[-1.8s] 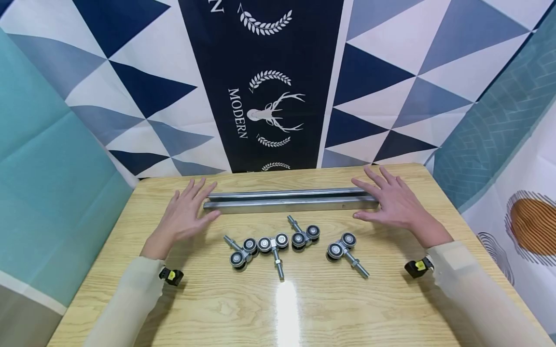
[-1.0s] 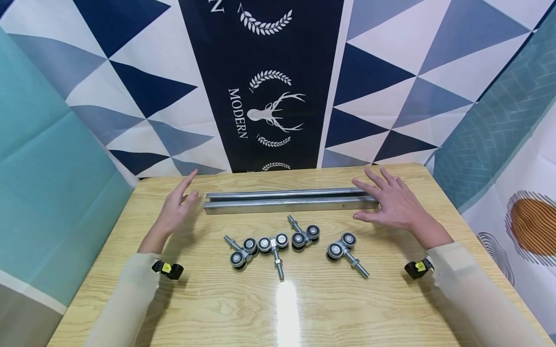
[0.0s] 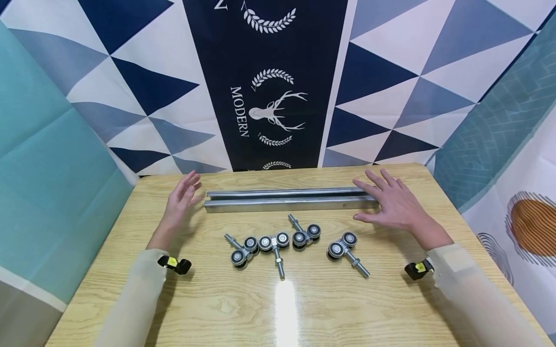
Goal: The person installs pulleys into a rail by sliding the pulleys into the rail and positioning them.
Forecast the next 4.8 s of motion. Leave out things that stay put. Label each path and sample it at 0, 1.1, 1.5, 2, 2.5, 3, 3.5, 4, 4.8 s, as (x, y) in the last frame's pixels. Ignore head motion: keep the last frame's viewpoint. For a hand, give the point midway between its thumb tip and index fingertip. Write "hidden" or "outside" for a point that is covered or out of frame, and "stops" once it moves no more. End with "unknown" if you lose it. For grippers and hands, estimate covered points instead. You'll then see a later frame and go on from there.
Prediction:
left hand: (203, 178) (223, 195) (223, 197) stops

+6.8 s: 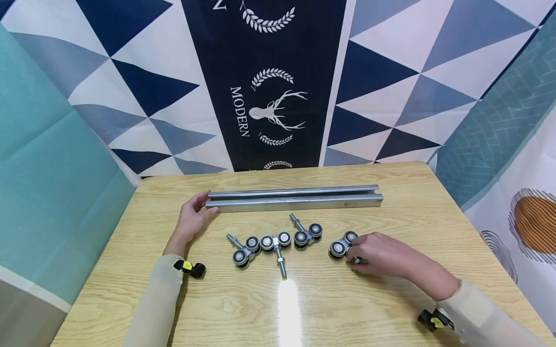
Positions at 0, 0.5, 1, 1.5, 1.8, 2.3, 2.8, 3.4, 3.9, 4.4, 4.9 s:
metal four-wheel pulley with bolt: (347, 248) (347, 247) (346, 245) (342, 241) (341, 239) (340, 236) (343, 240) stops
right hand: (360, 265) (360, 264) (361, 260) (360, 251) (356, 246) (354, 242) (355, 237) (353, 235) (348, 231) (349, 236) (351, 240)

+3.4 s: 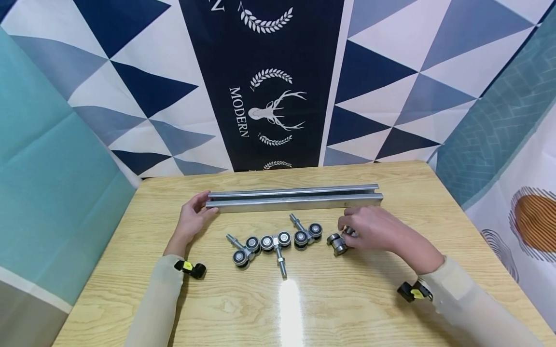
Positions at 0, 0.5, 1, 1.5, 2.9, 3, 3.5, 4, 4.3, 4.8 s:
metal four-wheel pulley with bolt: (344, 239) (345, 238) (345, 239) (344, 239) (344, 240) (345, 237) (352, 231) (362, 218) (369, 210) (378, 198)
right hand: (353, 234) (348, 230) (349, 236) (351, 239) (358, 237) (359, 236) (366, 228) (378, 215) (384, 206) (391, 193)

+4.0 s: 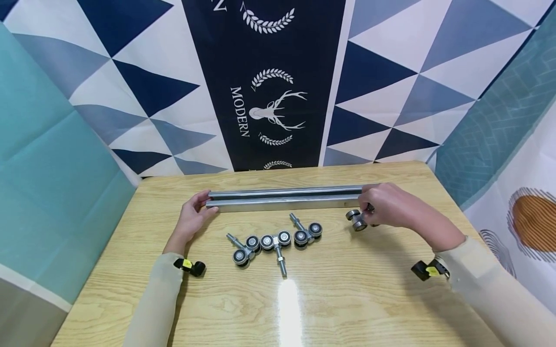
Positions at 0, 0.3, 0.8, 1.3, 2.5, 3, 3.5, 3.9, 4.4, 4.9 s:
metal four-wheel pulley with bolt: (362, 218) (368, 210) (377, 198) (387, 189) (396, 186) (394, 189) (393, 194) stops
right hand: (378, 214) (383, 206) (391, 193) (400, 184) (409, 181) (404, 184) (402, 188) (399, 188) (398, 180) (403, 180)

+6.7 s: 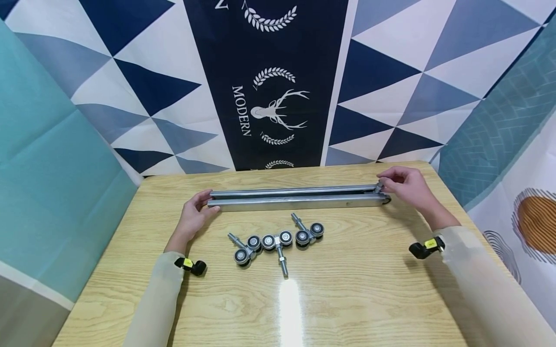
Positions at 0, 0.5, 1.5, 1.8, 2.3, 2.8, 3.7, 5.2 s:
metal four-wheel pulley with bolt: (380, 191) (371, 190) (326, 191) (313, 191) (287, 192) (267, 193) (237, 195) (227, 194)
right hand: (388, 178) (380, 178) (334, 182) (319, 182) (293, 184) (271, 184) (240, 186) (224, 177)

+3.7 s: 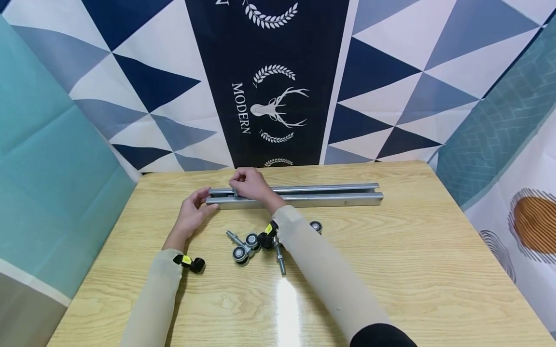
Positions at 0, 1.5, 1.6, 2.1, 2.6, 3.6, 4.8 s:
metal four-wheel pulley with bolt: (236, 193) (225, 192) stops
right hand: (239, 184) (223, 174) (223, 174) (231, 177) (242, 183) (267, 191) (297, 220)

